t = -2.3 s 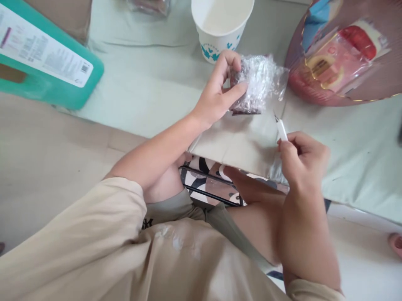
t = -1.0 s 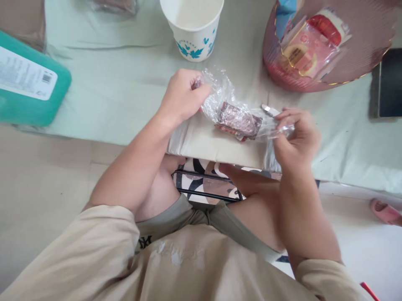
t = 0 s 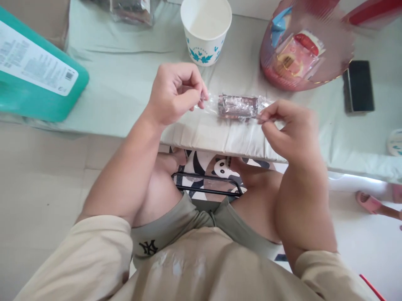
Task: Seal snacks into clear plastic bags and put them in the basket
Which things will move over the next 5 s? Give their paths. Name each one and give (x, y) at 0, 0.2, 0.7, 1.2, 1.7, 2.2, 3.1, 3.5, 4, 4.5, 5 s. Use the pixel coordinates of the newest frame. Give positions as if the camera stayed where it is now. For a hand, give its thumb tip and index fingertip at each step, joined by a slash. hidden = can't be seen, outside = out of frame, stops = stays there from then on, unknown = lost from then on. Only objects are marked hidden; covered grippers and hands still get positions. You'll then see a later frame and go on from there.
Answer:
brown cocoa snack packets: (239, 107) (237, 110) (233, 103) (234, 106) (340, 55) (336, 56) (330, 58) stops
clear plastic wrap sheet: (235, 106) (225, 130) (215, 130) (218, 129) (232, 122) (231, 119) (223, 119) (228, 120) (218, 116) (222, 95) (211, 109)
left hand: (213, 86)/(203, 100) (208, 130)/(205, 128) (213, 92)/(221, 86) (205, 114)/(223, 87) (205, 111)/(219, 88) (205, 110)/(219, 89) (195, 86)/(190, 67) (198, 65)/(187, 50) (191, 63)/(177, 48) (188, 57)/(171, 64) (184, 64)/(163, 66)
right hand: (267, 125)/(259, 127) (244, 148)/(235, 150) (235, 120)/(226, 104) (229, 115)/(229, 99) (340, 54)/(341, 41) unknown

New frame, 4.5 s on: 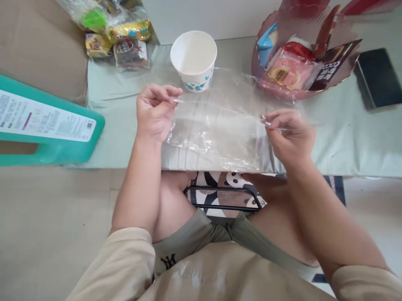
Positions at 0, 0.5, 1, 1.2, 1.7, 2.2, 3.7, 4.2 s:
clear plastic wrap sheet: (220, 117) (212, 131) (208, 130) (209, 132) (211, 133) (207, 142) (236, 114) (239, 116)
left hand: (181, 95)/(168, 101) (180, 97)/(162, 101) (183, 105)/(170, 98) (188, 109)/(181, 104) (183, 107)/(172, 109) (178, 107)/(174, 110) (215, 111)/(216, 116) (218, 118)/(210, 109)
right hand: (265, 127)/(266, 132) (253, 152)/(257, 157) (257, 151)/(238, 150) (257, 151)/(232, 145) (252, 159)/(231, 160) (245, 187)/(235, 192) (245, 128)/(247, 134) (252, 125)/(252, 130)

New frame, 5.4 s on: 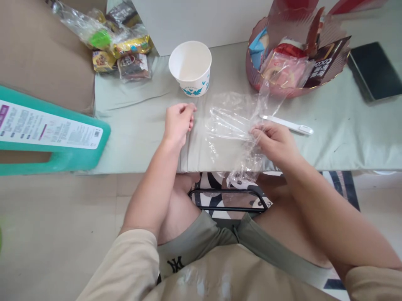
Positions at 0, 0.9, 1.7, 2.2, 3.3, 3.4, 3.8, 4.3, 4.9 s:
clear plastic wrap sheet: (234, 132) (237, 135) (233, 134) (228, 132) (228, 125) (228, 124) (232, 125) (233, 118) (232, 126)
left hand: (198, 106)/(199, 113) (216, 117)/(209, 122) (211, 115)/(204, 114) (190, 94)/(182, 109) (190, 91)/(186, 107) (188, 88)/(188, 106) (206, 107)/(200, 113) (206, 102)/(201, 99) (214, 92)/(222, 109)

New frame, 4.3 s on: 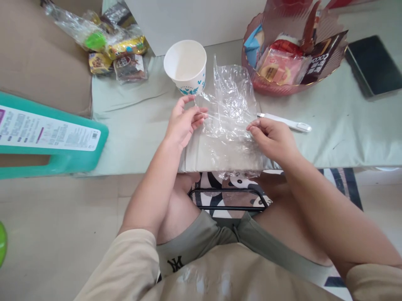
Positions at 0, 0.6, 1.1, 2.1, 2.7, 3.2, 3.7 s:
clear plastic wrap sheet: (229, 117) (228, 124) (214, 133) (230, 119) (230, 118) (234, 115) (233, 127)
left hand: (201, 101)/(197, 98) (208, 91)/(218, 108) (208, 112)/(200, 112) (214, 105)/(198, 85) (225, 130)/(226, 118) (221, 126)/(223, 117) (212, 117)/(214, 123)
right hand: (250, 129)/(248, 134) (243, 135)/(244, 142) (233, 140)/(231, 135) (240, 126)/(248, 128) (239, 127)/(245, 129) (242, 127)/(237, 114) (249, 126)/(250, 126)

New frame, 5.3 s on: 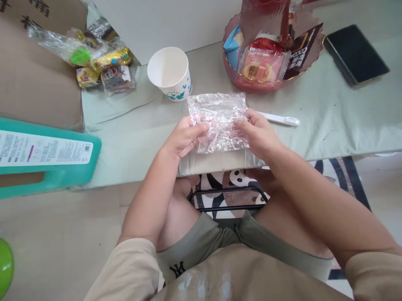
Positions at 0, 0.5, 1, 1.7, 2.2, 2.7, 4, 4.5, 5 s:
clear plastic wrap sheet: (218, 123) (220, 125) (217, 121) (223, 119) (157, 74) hidden hidden hidden (172, 77)
plastic-wrapped yellow snack packs: (112, 58) (112, 58) (112, 58) (112, 58) (112, 58) (112, 58) (94, 68) (80, 67) (196, 136)
left hand: (211, 120)/(209, 121) (200, 122)/(198, 124) (200, 123)/(196, 111) (222, 116)/(226, 116) (163, 91)/(152, 90) unknown
right hand: (229, 123)/(231, 121) (234, 118)/(235, 119) (231, 131)/(235, 116) (223, 125)/(233, 117) (225, 119)/(225, 120) (226, 118)/(225, 117) (105, 70)/(105, 63) (104, 69)/(92, 66) (204, 146)/(190, 145)

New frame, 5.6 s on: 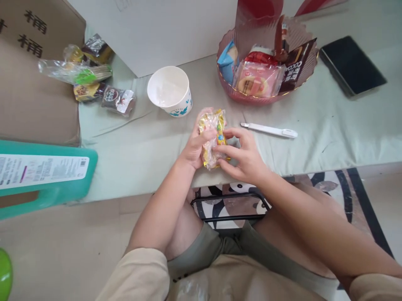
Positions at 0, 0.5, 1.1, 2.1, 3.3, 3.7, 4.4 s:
white utility knife: (269, 130) (269, 130) (269, 130) (221, 149) (251, 128) (271, 123) (271, 123)
plastic-wrapped yellow snack packs: (212, 139) (217, 151) (209, 133) (207, 133) (213, 142) (209, 149) (208, 152)
left hand: (216, 127)/(212, 111) (224, 143)/(217, 119) (214, 133)/(198, 110) (212, 132)/(200, 119) (209, 129)/(197, 126) (196, 138)/(190, 129) (195, 162)/(197, 154)
right hand: (221, 157)/(216, 151) (226, 147)/(215, 142) (216, 152)/(211, 143) (210, 146)/(215, 152) (252, 131)/(251, 123) (221, 163)/(209, 149) (230, 154)/(219, 149)

